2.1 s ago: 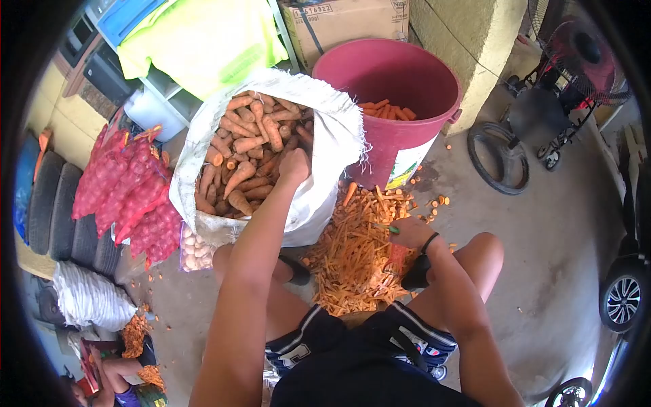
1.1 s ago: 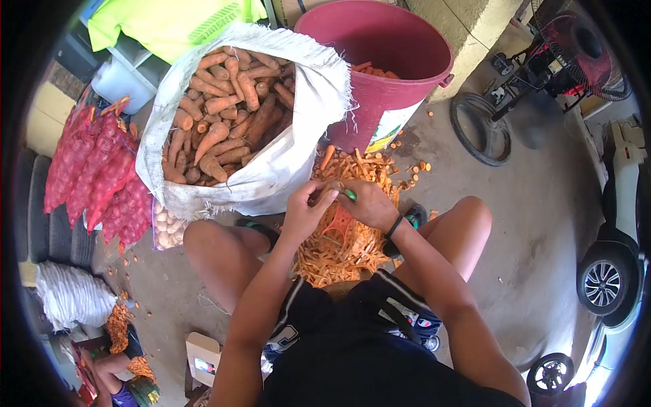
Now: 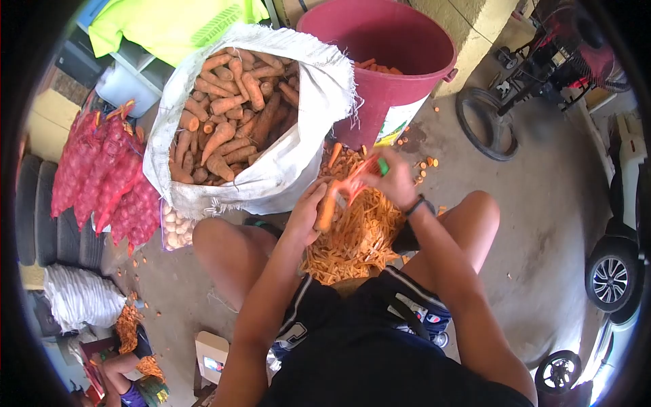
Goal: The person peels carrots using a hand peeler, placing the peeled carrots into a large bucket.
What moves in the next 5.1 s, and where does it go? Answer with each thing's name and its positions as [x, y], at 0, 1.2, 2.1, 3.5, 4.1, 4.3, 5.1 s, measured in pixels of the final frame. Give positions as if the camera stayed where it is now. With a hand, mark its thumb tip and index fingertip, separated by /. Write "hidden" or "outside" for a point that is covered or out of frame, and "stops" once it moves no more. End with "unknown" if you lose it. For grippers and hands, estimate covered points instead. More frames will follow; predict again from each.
red Y-shaped peeler: [352, 183] [339, 208] [350, 192] [342, 208] [362, 169] [341, 212] [365, 168]
small green-handled knife: [382, 166] [364, 192] [379, 175] [366, 192] [397, 154] [363, 197] [397, 153]
left hand: [325, 186]/[336, 180] [322, 182]/[332, 179] [324, 185]/[332, 181] [326, 184]/[336, 182] [329, 192]/[339, 193] [325, 184]/[336, 184] [340, 194]/[343, 187]
right hand: [358, 179]/[368, 159] [341, 207]/[349, 180] [353, 188]/[366, 165] [345, 202]/[355, 179] [371, 163]/[389, 144] [342, 210]/[352, 182] [375, 160]/[393, 145]

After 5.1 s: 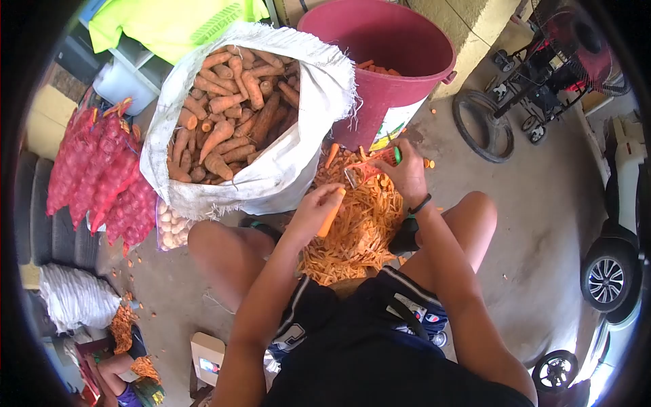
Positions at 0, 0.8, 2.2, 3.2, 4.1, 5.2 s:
red Y-shaped peeler: [364, 168] [340, 217] [337, 223] [338, 218] [358, 234] [355, 231]
small green-handled knife: [397, 154] [353, 193] [353, 199] [350, 195] [357, 207] [354, 206]
carrot: [330, 214] [325, 202] [327, 195] [328, 196] [344, 109] hidden
left hand: [340, 194]/[342, 188] [333, 191]/[333, 183] [337, 197]/[327, 186] [336, 193]/[330, 192] [315, 96]/[332, 105] [254, 83]/[244, 74]
right hand: [375, 160]/[393, 145] [347, 204]/[354, 188] [342, 209]/[347, 195] [344, 203]/[349, 193] [357, 220]/[366, 210] [355, 216]/[360, 204]

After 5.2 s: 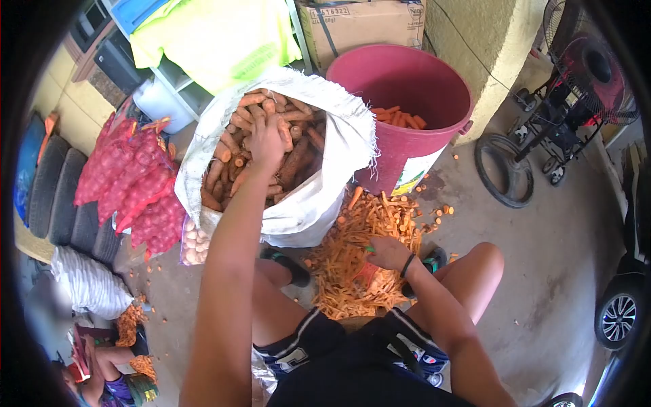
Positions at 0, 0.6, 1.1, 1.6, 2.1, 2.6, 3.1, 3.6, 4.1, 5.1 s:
red Y-shaped peeler: [367, 273] [370, 268] [357, 255] [361, 259] [346, 252] [350, 254] [352, 252] [354, 247] [349, 253] [350, 252]
small green-handled knife: [368, 249] [373, 244] [368, 234] [370, 236] stops
carrot: [284, 134] [281, 131] [339, 232] [344, 237] [338, 247] [337, 249] [339, 251] [338, 254] [339, 248] [336, 248]
left hand: [284, 128]/[276, 119] [272, 118]/[267, 111] [348, 235]/[345, 228] [350, 241]/[347, 232] [336, 229]/[342, 227] stops
right hand: [368, 259]/[374, 248] [370, 253]/[378, 242] [363, 240]/[367, 234] [363, 246]/[366, 232] [353, 249]/[361, 227] [356, 251]/[361, 229] [354, 251]/[361, 228] [357, 244]/[366, 223] [353, 250]/[362, 228] [352, 253]/[361, 230]

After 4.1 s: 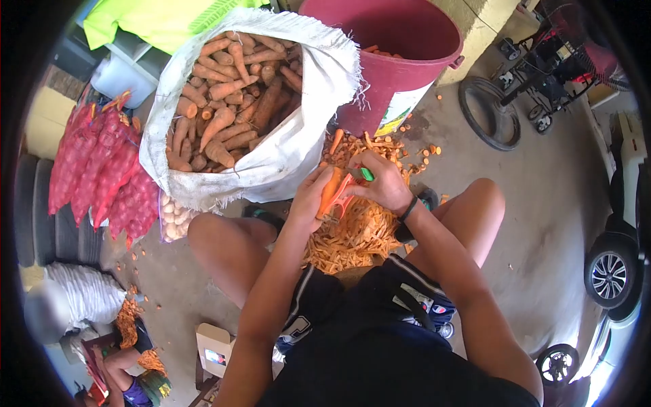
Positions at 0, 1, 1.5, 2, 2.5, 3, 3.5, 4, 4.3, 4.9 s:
red Y-shaped peeler: [343, 196] [344, 195] [344, 197] [349, 192] [354, 180] [356, 175] [361, 163] [372, 177] [353, 194] [349, 211]
small green-handled knife: [366, 174] [368, 177] [368, 180] [373, 174] [382, 163] [386, 159] [393, 146] [382, 157] [367, 173] [357, 188]
left hand: [327, 169]/[337, 168] [326, 170]/[335, 168] [325, 168]/[336, 167] [327, 176]/[337, 176] [330, 179]/[340, 179] [329, 176]/[340, 180] [330, 179]/[342, 183] [322, 187]/[327, 162] [331, 185]/[341, 172] [344, 188]/[344, 183]
right hand: [347, 193]/[355, 166] [345, 196]/[354, 169] [348, 193]/[358, 165] [350, 192]/[360, 166] [358, 179]/[371, 153] [360, 174]/[375, 151] [370, 159]/[384, 138] [378, 164]/[383, 153] [359, 175]/[363, 170] [356, 192]/[358, 182]

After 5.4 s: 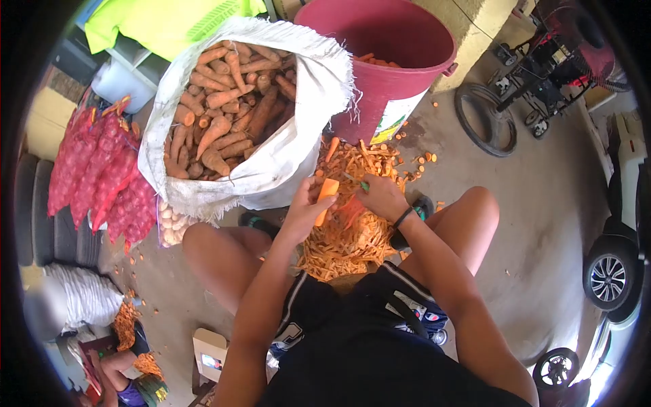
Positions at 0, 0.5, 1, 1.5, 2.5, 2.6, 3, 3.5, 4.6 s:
red Y-shaped peeler: [351, 211] [347, 216] [366, 201] [367, 207] [359, 209] [352, 208] [342, 214] [348, 209] [356, 172]
small green-handled knife: [361, 184] [348, 194] [370, 177] [373, 182] [366, 183] [361, 181] [352, 191] [358, 182] [387, 159]
carrot: [325, 200] [333, 205] [335, 214] [361, 19] hidden hidden hidden hidden hidden
thick carrot: [175, 170] [175, 170] [175, 170] [175, 170] [197, 151] [241, 162] [326, 196] [317, 196] [323, 206]
left hand: [333, 199]/[325, 181] [348, 206]/[339, 186] [349, 215]/[344, 197] [311, 88]/[309, 77] [187, 150]/[194, 133] [235, 152]/[243, 140] [334, 189]/[332, 184] [316, 183]/[319, 176] [320, 190]/[328, 184]
right hand: [356, 192]/[365, 188] [350, 200]/[358, 188] [375, 181]/[380, 180] [369, 190]/[379, 184] [361, 194]/[370, 186] [357, 192]/[365, 184] [346, 196]/[352, 188] [350, 195]/[357, 180] [360, 175]/[370, 153]

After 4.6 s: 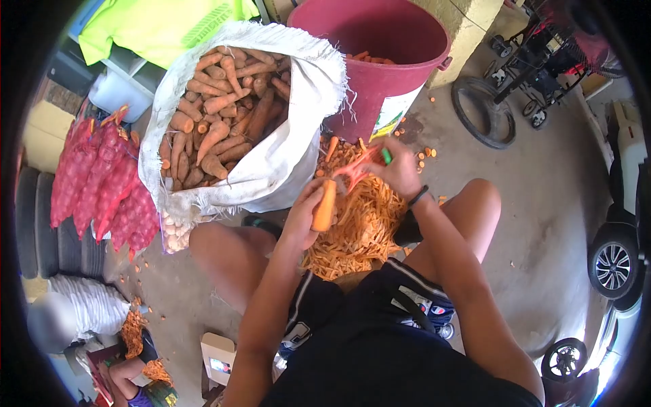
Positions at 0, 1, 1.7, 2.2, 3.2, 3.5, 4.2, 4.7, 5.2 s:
red Y-shaped peeler: [355, 170] [334, 208] [361, 160] [366, 161] [336, 206] [362, 160] [337, 202] [351, 172] [354, 172]
small green-handled knife: [386, 156] [360, 191] [391, 149] [399, 149] [361, 183] [394, 148] [360, 180] [380, 158] [385, 157]
right hand: [359, 172]/[369, 150] [340, 204]/[345, 180] [365, 157]/[383, 137] [373, 156]/[391, 141] [341, 200]/[348, 176] [363, 161]/[379, 141] [341, 196]/[349, 170] [357, 167]/[371, 147] [358, 167]/[373, 149]

